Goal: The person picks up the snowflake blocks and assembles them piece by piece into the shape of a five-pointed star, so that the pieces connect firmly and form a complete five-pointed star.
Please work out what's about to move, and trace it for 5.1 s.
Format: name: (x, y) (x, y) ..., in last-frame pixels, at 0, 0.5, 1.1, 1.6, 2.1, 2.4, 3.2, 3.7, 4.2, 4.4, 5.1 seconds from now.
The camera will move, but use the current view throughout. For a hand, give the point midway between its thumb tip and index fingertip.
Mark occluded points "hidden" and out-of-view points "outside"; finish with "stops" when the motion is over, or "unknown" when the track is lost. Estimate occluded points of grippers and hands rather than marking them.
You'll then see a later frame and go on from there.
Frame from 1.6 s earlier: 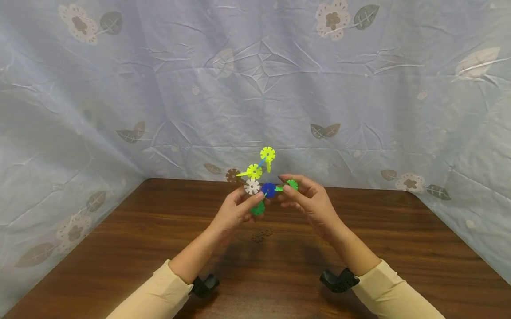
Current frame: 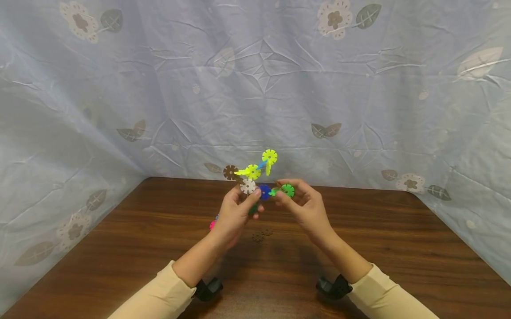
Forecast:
multicolored snowflake block star assembly: (253, 181) (255, 182) (251, 176) (251, 176) (254, 171) stops
green and brown snowflake block segment: (284, 191) (283, 193) (276, 191) (273, 195) (272, 192) (268, 195) (263, 196) stops
brown snowflake block: (267, 232) (267, 232) (267, 232) (267, 232) (267, 232) (267, 232) (267, 232) (267, 230) (267, 227) (266, 228) (268, 215)
left hand: (260, 190) (259, 188) (252, 187) (251, 184) (249, 180) (264, 189) stops
right hand: (276, 189) (274, 191) (278, 187) (278, 196) (277, 195) (272, 197) (278, 193) (267, 228) (265, 232) (265, 232) (266, 219)

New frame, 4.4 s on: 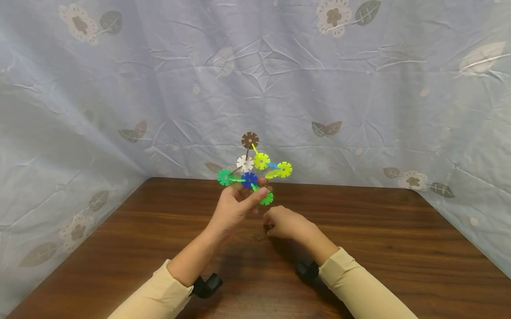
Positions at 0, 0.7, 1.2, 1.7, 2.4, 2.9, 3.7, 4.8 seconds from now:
multicolored snowflake block star assembly: (254, 169) (252, 168) (252, 168) (254, 171) (254, 171) (252, 169) (250, 167) (233, 157)
green and brown snowflake block segment: (266, 197) (264, 196) (264, 196) (266, 198) (266, 199) (265, 196) (264, 195) (246, 182)
brown snowflake block: (267, 227) (269, 214) (292, 174) (281, 170) (268, 178) (265, 179) (264, 176) (244, 163)
left hand: (265, 188) (263, 186) (264, 185) (266, 187) (267, 189) (265, 186) (263, 184) (243, 176)
right hand: (267, 231) (268, 219) (289, 172) (283, 168) (270, 175) (267, 177) (273, 171) unknown

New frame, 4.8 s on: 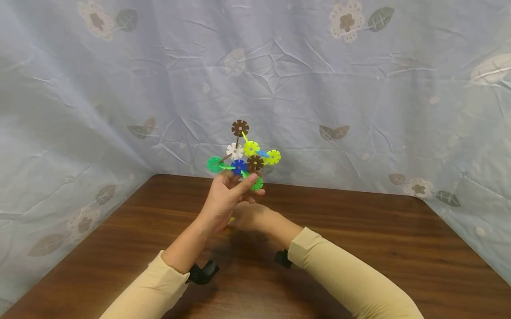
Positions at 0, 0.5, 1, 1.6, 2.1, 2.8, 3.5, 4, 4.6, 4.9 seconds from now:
multicolored snowflake block star assembly: (244, 157) (245, 158) (245, 158) (246, 159) (247, 159) (258, 165) (253, 166) (252, 164) stops
green and brown snowflake block segment: (255, 183) (258, 184) (257, 183) (258, 185) (258, 185) (265, 194) (255, 198) (253, 196) stops
brown snowflake block: (255, 163) (256, 164) (257, 164) (258, 165) (258, 166) (268, 173) (264, 178) stops
pink, blue and yellow snowflake block segment: hidden hidden hidden (273, 197) (298, 177) (300, 176) (294, 179) (289, 184) (285, 186) (291, 183)
left hand: (252, 177) (255, 177) (256, 176) (258, 176) (257, 176) (266, 181) (262, 177) stops

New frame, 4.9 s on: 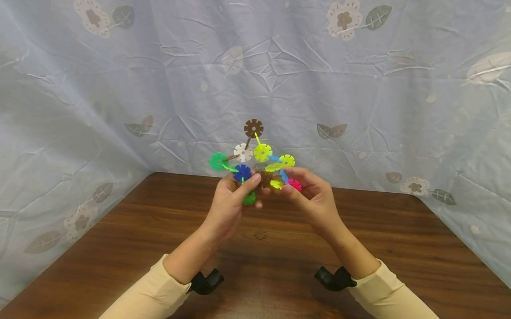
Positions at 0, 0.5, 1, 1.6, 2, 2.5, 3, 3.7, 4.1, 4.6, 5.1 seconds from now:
green and brown snowflake block segment: (248, 197) (250, 197) (250, 196) (251, 199) (250, 199) (250, 199) (248, 196) (241, 191) (240, 191) (237, 189) (231, 180)
brown snowflake block: (264, 177) (265, 178) (265, 178) (266, 179) (266, 180) (267, 180) (267, 178) (256, 175) stops
pink, blue and yellow snowflake block segment: (288, 183) (290, 182) (290, 182) (287, 183) (286, 183) (286, 183) (285, 183) (276, 179) stops

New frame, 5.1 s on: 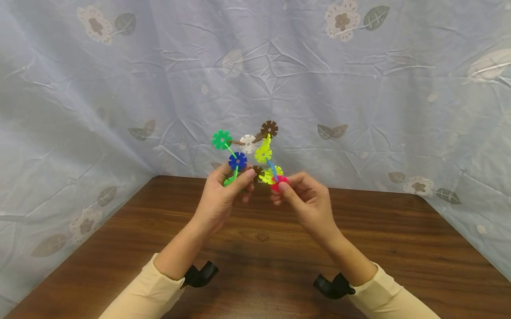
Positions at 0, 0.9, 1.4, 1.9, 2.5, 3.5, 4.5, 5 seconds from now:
multicolored snowflake block star assembly: (251, 157) (258, 153) (265, 156) (256, 154) (251, 151) (257, 153) (257, 153) (261, 156)
green and brown snowflake block segment: (232, 182) (230, 170) (231, 165) (223, 165) (220, 160) (223, 160) (224, 162) (228, 163)
brown snowflake block: (254, 173) (255, 169) (257, 170) (249, 166) (244, 162) (248, 164) (249, 165) (252, 168)
pink, blue and yellow snowflake block segment: (275, 179) (272, 181) (273, 182) (268, 179) (262, 176) (265, 179) (266, 179) (269, 181)
brown snowflake block: (262, 237) (262, 237) (262, 237) (262, 237) (262, 237) (262, 238) (278, 165) (274, 163)
left hand: (252, 171) (271, 188) (271, 189) (265, 187) (260, 184) (262, 187) stops
right hand: (279, 188) (272, 192) (270, 193) (272, 192) (265, 227) (265, 234) (284, 167) (282, 165)

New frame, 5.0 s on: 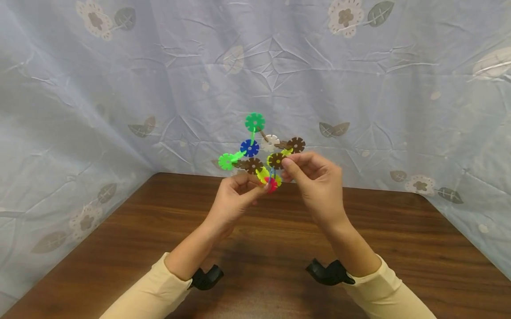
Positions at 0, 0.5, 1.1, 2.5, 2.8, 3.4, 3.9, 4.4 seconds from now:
multicolored snowflake block star assembly: (262, 154) (263, 155) (263, 155) (250, 146) (249, 146) (254, 145) (253, 152) (253, 152)
green and brown snowflake block segment: (228, 161) (229, 162) (230, 162) (217, 157) (218, 158) (221, 157) (227, 167) (227, 167)
brown snowflake block: (253, 166) (255, 167) (254, 167) (241, 158) (241, 159) (245, 159) (246, 165) (246, 165)
pink, blue and yellow snowflake block segment: (270, 180) (271, 182) (271, 183) (259, 172) (260, 173) (261, 174) (265, 176) (264, 178)
brown snowflake block: (276, 161) (275, 163) (277, 164) (258, 153) (259, 152) (265, 156) (259, 160) (258, 161)
left hand: (266, 187) (267, 187) (267, 189) (259, 180) (261, 178) (264, 181) (266, 179) (262, 171)
right hand: (284, 163) (281, 165) (280, 166) (279, 167) (269, 175) (282, 166) stops

